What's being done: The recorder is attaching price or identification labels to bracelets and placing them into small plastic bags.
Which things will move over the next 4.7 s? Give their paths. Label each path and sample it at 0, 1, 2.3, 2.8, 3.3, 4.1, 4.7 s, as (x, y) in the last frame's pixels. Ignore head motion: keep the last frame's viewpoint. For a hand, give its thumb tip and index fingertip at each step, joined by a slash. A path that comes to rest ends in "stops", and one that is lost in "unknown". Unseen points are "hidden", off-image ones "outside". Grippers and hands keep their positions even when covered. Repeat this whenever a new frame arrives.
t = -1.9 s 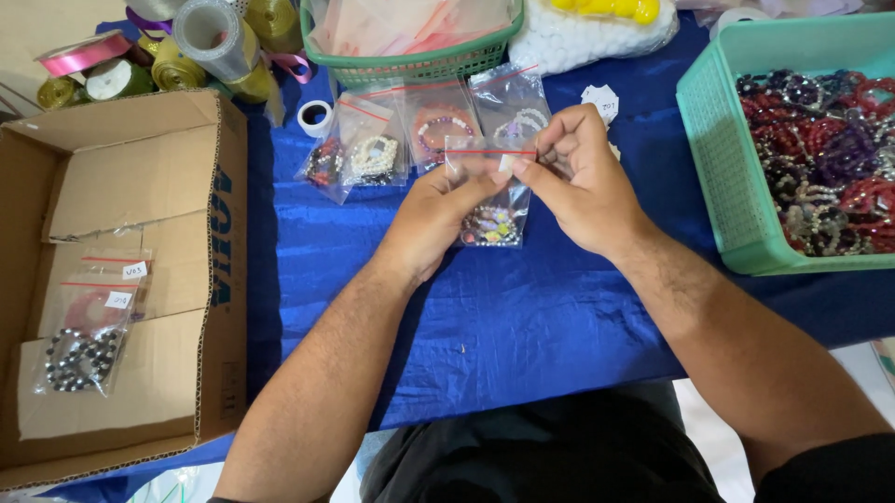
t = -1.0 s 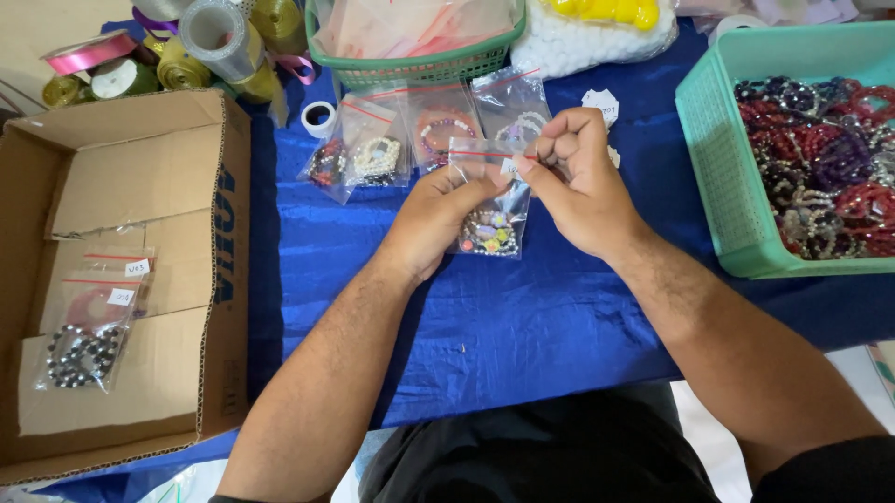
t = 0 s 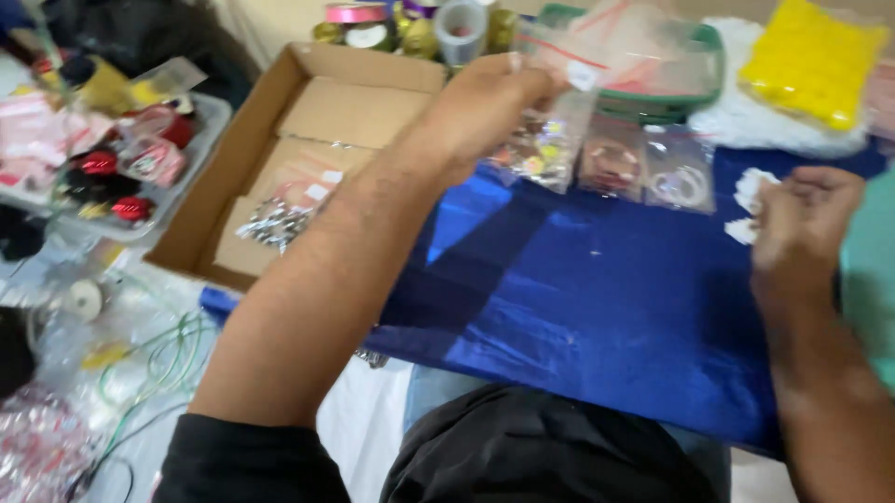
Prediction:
clear zip bag with multicolored bead bracelet: (545, 129) (327, 226) stops
cluster of white sticker labels: (741, 231) (741, 231) (646, 249) (618, 246) (615, 245) (605, 257) (609, 262)
left hand: (559, 79)/(553, 103) (407, 108)/(379, 73) (653, 234)/(658, 243) (633, 222)/(645, 230) (629, 226)/(646, 232) (628, 235)/(643, 248) (641, 247)/(650, 256)
right hand: (771, 192)/(803, 180) (766, 210)/(789, 203) (647, 260)/(688, 225) (661, 252)/(673, 227) (654, 255)/(669, 231) (642, 267)/(664, 250) (643, 270)/(669, 252)

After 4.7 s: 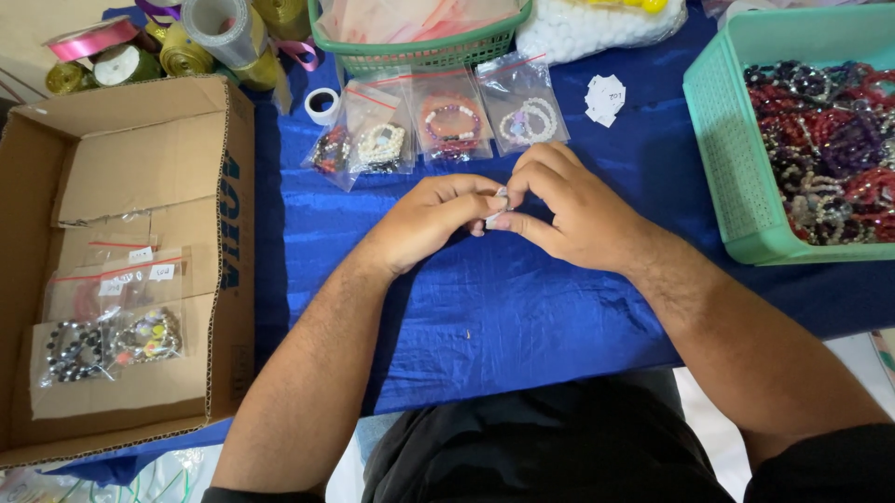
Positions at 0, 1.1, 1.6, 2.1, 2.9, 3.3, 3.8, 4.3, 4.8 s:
cluster of white sticker labels: (496, 210) (501, 174) (505, 177) (500, 180) (498, 181) stops
left hand: (495, 202)/(511, 204) (498, 195)/(500, 166) (500, 200)/(505, 170) (498, 199)/(502, 170) (498, 194)/(498, 177) (496, 192)/(498, 178) (493, 190)/(498, 176) (487, 188)/(493, 174) (479, 179)/(492, 169)
right hand: (503, 227)/(518, 200) (517, 188)/(520, 178) (518, 190)/(524, 179) (518, 196)/(520, 182) (518, 199)/(519, 187) (520, 199)/(520, 185) (521, 196)/(520, 186) (522, 194)/(522, 185) (525, 188)/(519, 182)

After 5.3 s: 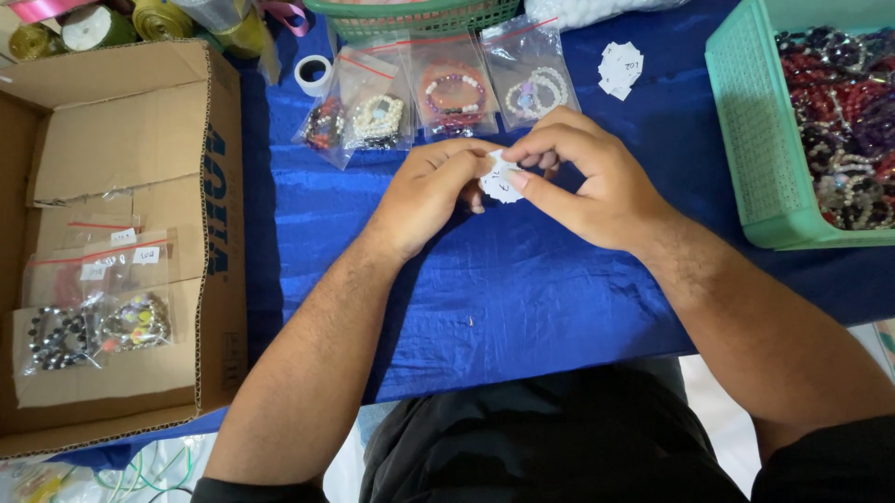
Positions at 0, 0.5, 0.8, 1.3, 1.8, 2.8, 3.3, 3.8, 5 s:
cluster of white sticker labels: (501, 177) (509, 169) (508, 160) (512, 161) (509, 152) (508, 154) (510, 153) (505, 154) (504, 157)
left hand: (480, 159)/(508, 161) (496, 173)/(508, 127) (489, 162)/(495, 114) (482, 148)/(489, 118) (485, 168)/(501, 127) (494, 172)/(505, 127) (492, 170)/(505, 127) (497, 173)/(509, 132) (480, 155)/(495, 120)
right hand: (516, 182)/(511, 159) (525, 167)/(527, 164) (531, 157)/(525, 155) (540, 153)/(532, 153) (524, 161)/(533, 148) (521, 175)/(525, 162) (524, 171)/(527, 158) (523, 174)/(526, 161) (521, 171)/(520, 143)

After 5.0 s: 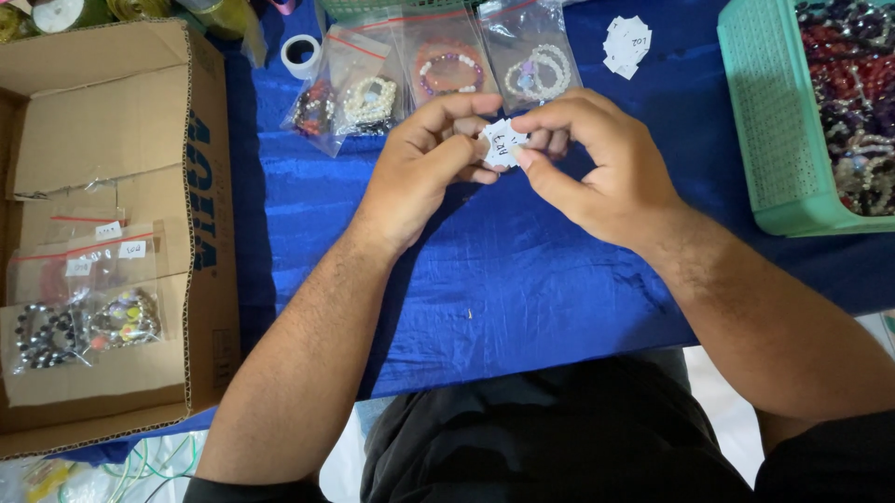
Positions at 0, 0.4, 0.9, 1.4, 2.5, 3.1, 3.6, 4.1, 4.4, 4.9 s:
cluster of white sticker labels: (502, 142) (501, 144) (509, 158) (510, 164) (504, 159) (503, 157) stops
left hand: (477, 141)/(493, 102) (480, 140)/(492, 106) (489, 148)/(497, 110) (492, 152)/(499, 118) (485, 145)/(489, 113) (486, 140)/(489, 114) stops
right hand: (520, 159)/(518, 128) (512, 165)/(510, 135) (518, 153)/(522, 145) (519, 156)/(522, 150) (518, 160)/(525, 150) (518, 162)/(525, 149) (520, 164)/(524, 150) (518, 170)/(522, 155) (519, 173)/(521, 160) (518, 181)/(518, 170)

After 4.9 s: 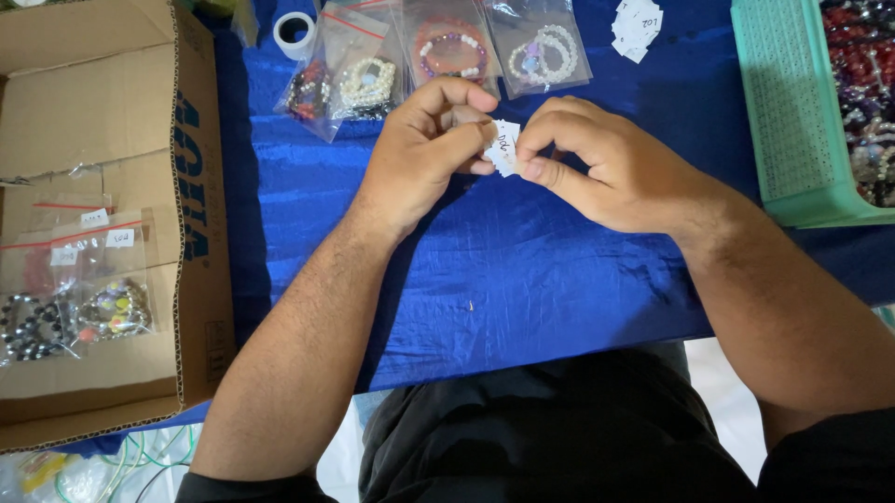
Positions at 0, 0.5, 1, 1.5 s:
cluster of white sticker labels: (502, 147) (500, 145) (511, 152) (531, 139)
single small white label: hidden (531, 136) (527, 80) (545, 57)
left hand: (486, 125)/(490, 103) (474, 117)/(493, 118) (509, 150)/(502, 105) (514, 137)/(494, 93)
right hand: (522, 173)/(522, 162) (548, 144)/(537, 134) (545, 128)/(543, 84) (552, 126)/(561, 66)

